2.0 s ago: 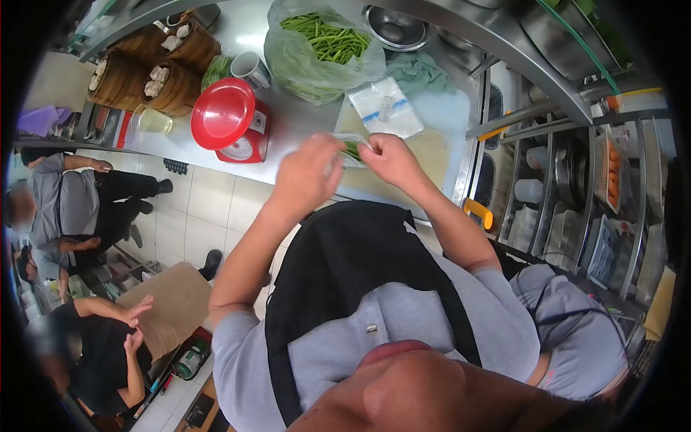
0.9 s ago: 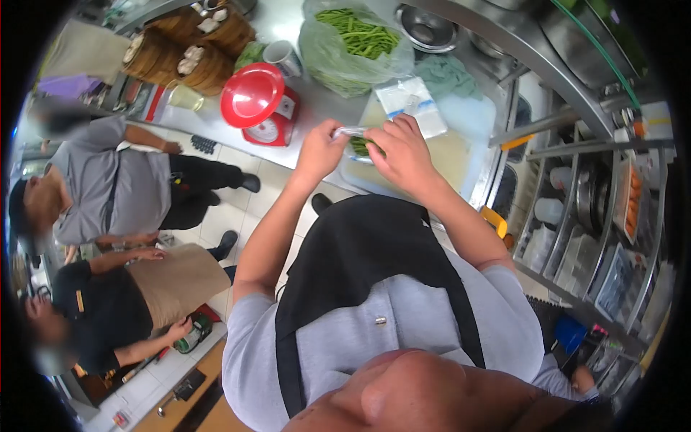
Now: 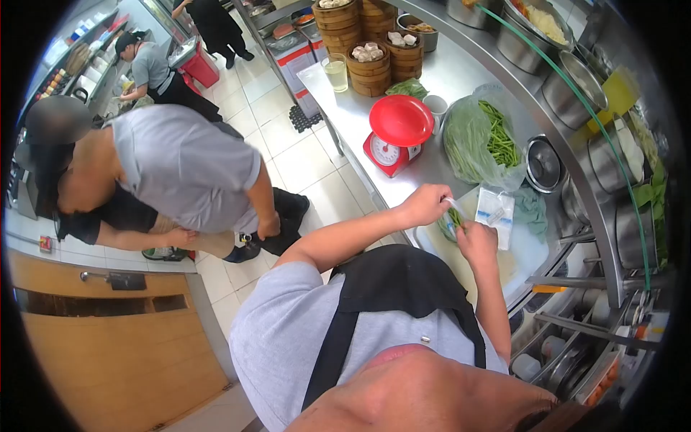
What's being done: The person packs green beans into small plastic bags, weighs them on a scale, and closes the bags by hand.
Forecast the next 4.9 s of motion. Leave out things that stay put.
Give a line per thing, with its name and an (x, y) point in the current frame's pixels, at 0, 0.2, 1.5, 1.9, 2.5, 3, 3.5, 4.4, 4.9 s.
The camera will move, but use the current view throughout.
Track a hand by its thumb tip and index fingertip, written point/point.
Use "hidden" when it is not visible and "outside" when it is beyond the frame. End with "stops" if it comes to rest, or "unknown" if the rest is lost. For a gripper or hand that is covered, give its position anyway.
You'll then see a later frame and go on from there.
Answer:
small clear zip bag with green beans: (450, 219) (453, 219) (453, 225) (451, 204) (393, 109) (382, 104) (388, 103) (397, 108) (395, 109)
left hand: (449, 203)/(447, 200) (449, 200)/(446, 197) (432, 229)/(445, 224) (427, 189)/(432, 187) (369, 106)/(372, 105) (366, 103)/(369, 100) (367, 100)/(370, 97) (375, 103)/(376, 102) (372, 105)/(374, 104)
right hand: (460, 229)/(465, 230) (464, 231)/(470, 237) (461, 251)/(466, 245) (466, 224)/(472, 226) (398, 118)/(405, 125) (379, 97)/(385, 98) (390, 95)/(390, 97) (408, 114)/(417, 118) (403, 116)/(411, 115)

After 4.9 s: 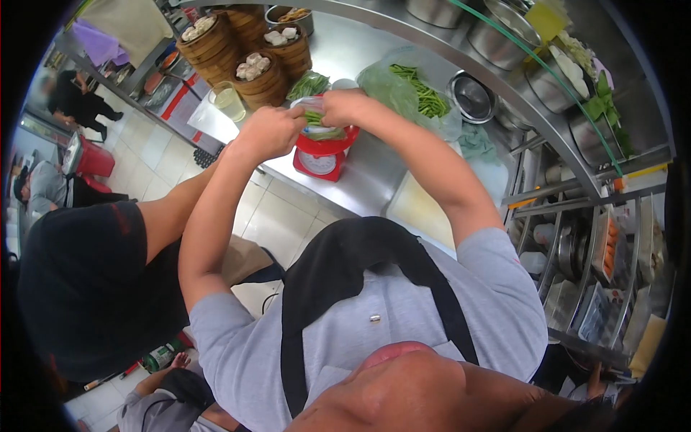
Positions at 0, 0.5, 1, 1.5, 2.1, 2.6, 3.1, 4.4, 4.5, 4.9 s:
left hand: (293, 129)/(295, 126) (314, 245)/(327, 221) (388, 381)/(405, 407) (362, 276)/(371, 248) (348, 231)/(349, 211) (339, 240)/(338, 223) (358, 227)/(361, 213) (421, 89)/(424, 76) (426, 92)/(430, 78) (418, 92)/(419, 82)
right hand: (326, 122)/(332, 116) (419, 104)/(418, 92) (421, 109)/(429, 100) (417, 110)/(424, 104) (421, 108)/(424, 100) (416, 105)/(418, 98) (417, 103)/(418, 93) (417, 100)/(417, 88) (415, 99)/(415, 90) (409, 102)/(408, 94)

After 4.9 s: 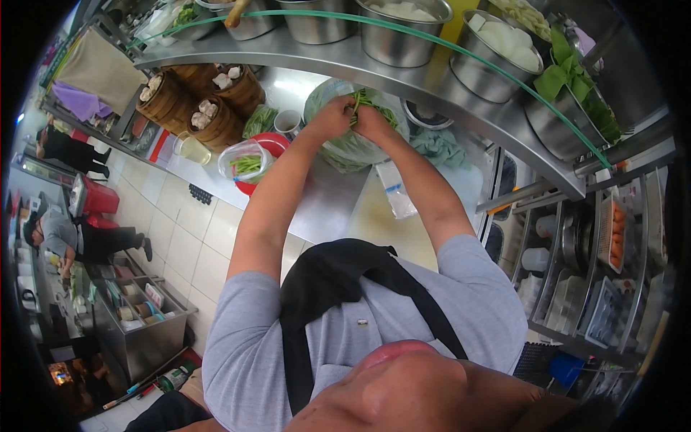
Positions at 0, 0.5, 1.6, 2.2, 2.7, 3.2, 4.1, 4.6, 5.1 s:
handful of green beans: (358, 106) (355, 102) (359, 100) (345, 100) (346, 98) (346, 93) (348, 95) (226, 133) (249, 115)
left hand: (352, 111)/(354, 99) (355, 106)/(346, 87) (345, 103)/(348, 100) (332, 98)/(331, 95) (337, 95)/(335, 88) (332, 99)/(347, 93) (313, 131)/(308, 114) (231, 152)/(230, 156) (235, 153)/(235, 149)
right hand: (348, 122)/(348, 113) (355, 111)/(354, 99) (356, 90)/(360, 92) (337, 104)/(338, 96) (332, 98)/(331, 97) (335, 91)/(335, 91) (339, 97)/(340, 93) (210, 136)/(211, 128) (237, 111)/(239, 110)

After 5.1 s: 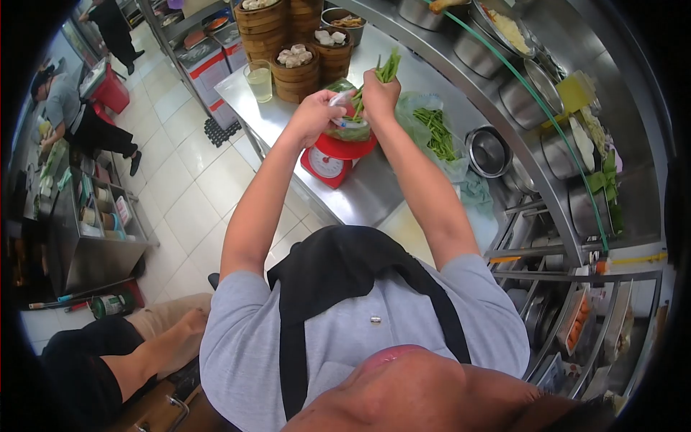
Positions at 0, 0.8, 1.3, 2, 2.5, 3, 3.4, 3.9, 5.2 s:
small clear zip bag with green beans: (348, 119) (345, 121) (354, 119) (355, 119) (361, 123) (363, 112) (362, 111) (355, 113) (362, 108)
handful of green beans: (377, 82) (338, 93) (344, 96) (348, 101) (356, 106) hidden hidden hidden hidden
left hand: (346, 105)/(345, 102) (331, 90)/(337, 88) (334, 90)/(338, 88) (336, 89)/(336, 87) (348, 90)/(348, 88) (346, 85)/(343, 83) (346, 83)/(342, 82) (360, 81)/(357, 79) (343, 76)/(339, 74)
right hand: (369, 72)/(370, 72) (333, 98)/(332, 97) (348, 111)/(358, 107) (360, 120)/(365, 112) (358, 128)/(366, 119) (366, 104)/(373, 101) (389, 84)/(389, 85) (390, 115)/(386, 105) (392, 99)/(392, 97)

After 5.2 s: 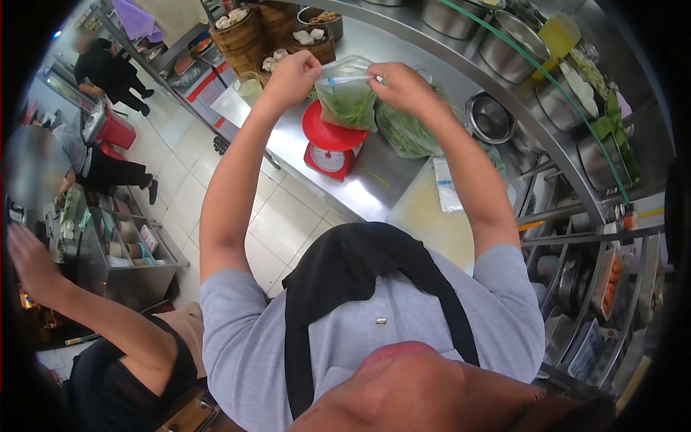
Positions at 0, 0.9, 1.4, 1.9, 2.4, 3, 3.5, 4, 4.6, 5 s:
small clear zip bag with green beans: (345, 97) (335, 100) (332, 110) (336, 111) (334, 110) (327, 122) (328, 117) (327, 94) (327, 100) (330, 90)
single green bean: (377, 177) (366, 71) hidden hidden hidden hidden hidden hidden hidden hidden
left hand: (319, 71)/(315, 70) (322, 77)/(316, 76) (322, 76)/(317, 75) (323, 76)/(318, 76) (315, 73)/(310, 75) (316, 74)/(313, 75) (318, 70)/(315, 69) (307, 57)/(304, 57) (301, 59)/(296, 60) (303, 58)/(297, 58)
right hand: (371, 82)/(371, 80) (367, 85)/(367, 82) (343, 85)/(344, 80) (329, 111)/(323, 104) (331, 100)/(333, 97) (320, 107)/(322, 97) (328, 98)/(330, 94) (351, 86)/(359, 88) (351, 84)/(362, 82) (355, 75)/(364, 75)

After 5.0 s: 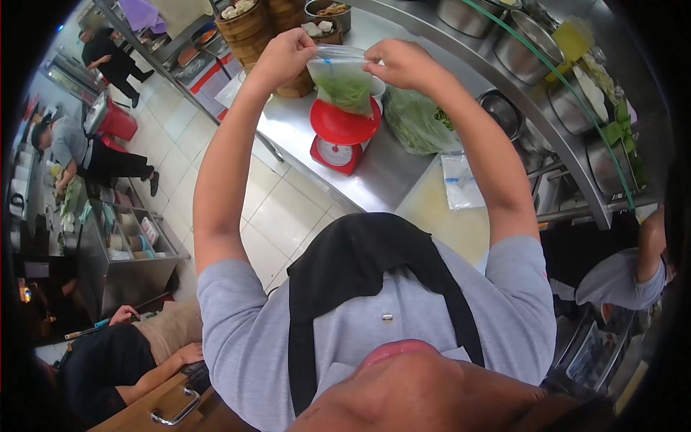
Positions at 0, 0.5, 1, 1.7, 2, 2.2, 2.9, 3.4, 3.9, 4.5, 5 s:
small clear zip bag with green beans: (341, 82) (346, 103) (351, 109) (344, 97) (347, 99) (340, 95) (334, 94) (346, 93) (353, 89) (349, 84) (354, 75)
left hand: (313, 49)/(308, 49) (341, 70)/(346, 66) (327, 112)/(329, 104) (321, 76)/(322, 74) (321, 86)/(325, 77) (305, 78)/(312, 71) (297, 75)/(301, 73) (310, 86)/(322, 77) (324, 83)/(337, 67) (331, 79)/(340, 61) (304, 118)/(302, 97)
right hand: (367, 68)/(376, 68) (366, 84)/(371, 83) (362, 93)/(367, 93) (363, 89)/(366, 87) (365, 90)/(368, 89) (373, 85)/(375, 85) (372, 80)/(372, 78) (387, 83)/(383, 77) (436, 251)/(410, 247) (442, 113)/(436, 113) (425, 96)/(431, 88)

